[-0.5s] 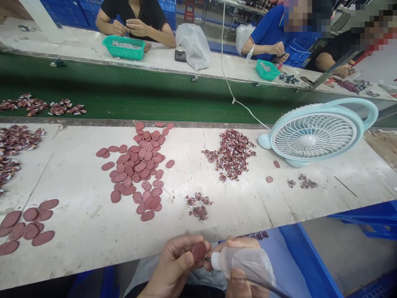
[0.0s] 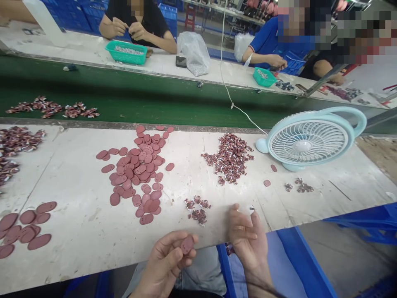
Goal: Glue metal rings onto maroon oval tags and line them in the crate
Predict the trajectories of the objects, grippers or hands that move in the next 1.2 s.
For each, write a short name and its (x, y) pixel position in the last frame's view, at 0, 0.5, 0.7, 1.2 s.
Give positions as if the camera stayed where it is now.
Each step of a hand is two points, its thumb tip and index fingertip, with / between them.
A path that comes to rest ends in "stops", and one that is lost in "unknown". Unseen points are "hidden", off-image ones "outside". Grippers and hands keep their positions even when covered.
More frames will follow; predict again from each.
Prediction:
maroon oval tag: (187, 244) (175, 243) (173, 242) (186, 250)
metal ring with maroon tab: hidden hidden (201, 217) (194, 245)
left hand: (186, 246)/(185, 235) (174, 246)/(175, 233) (173, 244)/(173, 231) (188, 255)/(184, 241)
right hand: (258, 208)/(243, 206) (203, 216)/(194, 211) (208, 219)/(199, 218) (191, 248)/(189, 246)

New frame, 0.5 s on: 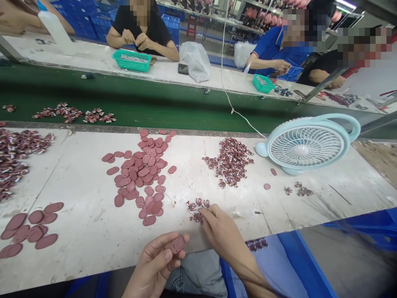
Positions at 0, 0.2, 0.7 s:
maroon oval tag: (177, 244) (176, 242) (188, 251)
metal ring with maroon tab: hidden (202, 220) (196, 246)
left hand: (176, 247)/(177, 235) (175, 245)/(175, 233) (190, 255)/(186, 242)
right hand: (204, 218)/(195, 213) (209, 221)/(200, 220) (193, 249)/(191, 247)

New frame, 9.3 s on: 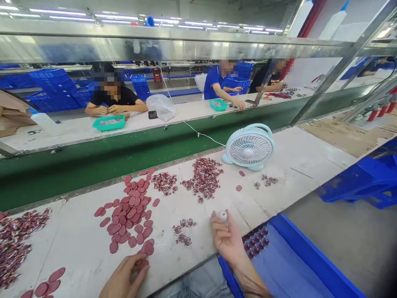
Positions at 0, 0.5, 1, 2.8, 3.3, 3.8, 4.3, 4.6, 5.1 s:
translucent glue bottle: (222, 216) (214, 240) (220, 239) (211, 251) (214, 236) (216, 225) (218, 217) stops
maroon oval tag: (142, 254) (159, 258) (179, 263) (185, 262) (185, 263) (185, 262) (166, 261) (169, 262) (183, 257)
metal ring with maroon tab: hidden hidden hidden hidden hidden hidden (183, 238) (183, 238) (186, 251)
right hand: (224, 210)/(215, 212) (219, 226)/(209, 239) (223, 225)/(213, 233) (198, 254)/(203, 242) unknown

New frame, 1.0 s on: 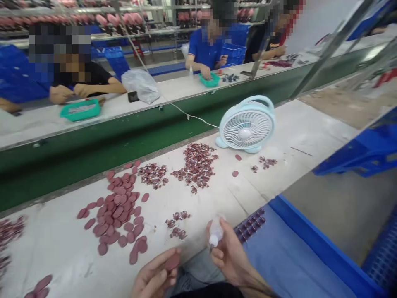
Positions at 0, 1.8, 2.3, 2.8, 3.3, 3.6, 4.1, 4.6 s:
translucent glue bottle: (216, 231) (204, 252) (208, 233) (211, 219) (213, 208) stops
maroon oval tag: (172, 262) (175, 265) (176, 266) (176, 264) (157, 262) (160, 262) (175, 256) (175, 256)
metal ring with maroon tab: hidden hidden hidden hidden (175, 234) (176, 232) (177, 252) (175, 249)
left hand: (170, 268)/(171, 250) (173, 269)/(177, 254) (174, 270)/(177, 257) (173, 268)/(177, 255) (155, 265)/(156, 253) (156, 265)/(158, 255) (173, 259)/(173, 250) (176, 261)/(175, 265)
right hand: (218, 217)/(208, 226) (189, 257)/(195, 241) unknown

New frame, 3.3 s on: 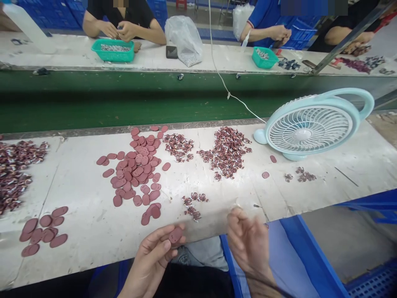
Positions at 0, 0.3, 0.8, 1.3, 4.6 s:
maroon oval tag: (176, 236) (179, 237) (195, 237) (196, 238) hidden
metal ring with maroon tab: (197, 215) (194, 212) (203, 236) (202, 234) hidden
left hand: (174, 238)/(174, 226) (175, 239)/(176, 229) (195, 240)/(192, 230) (198, 243)/(195, 247) (187, 240)/(187, 229)
right hand: (240, 214)/(226, 212) (195, 219)/(194, 215) (203, 240)/(199, 236) (198, 239)/(195, 238) (258, 200)/(236, 201)

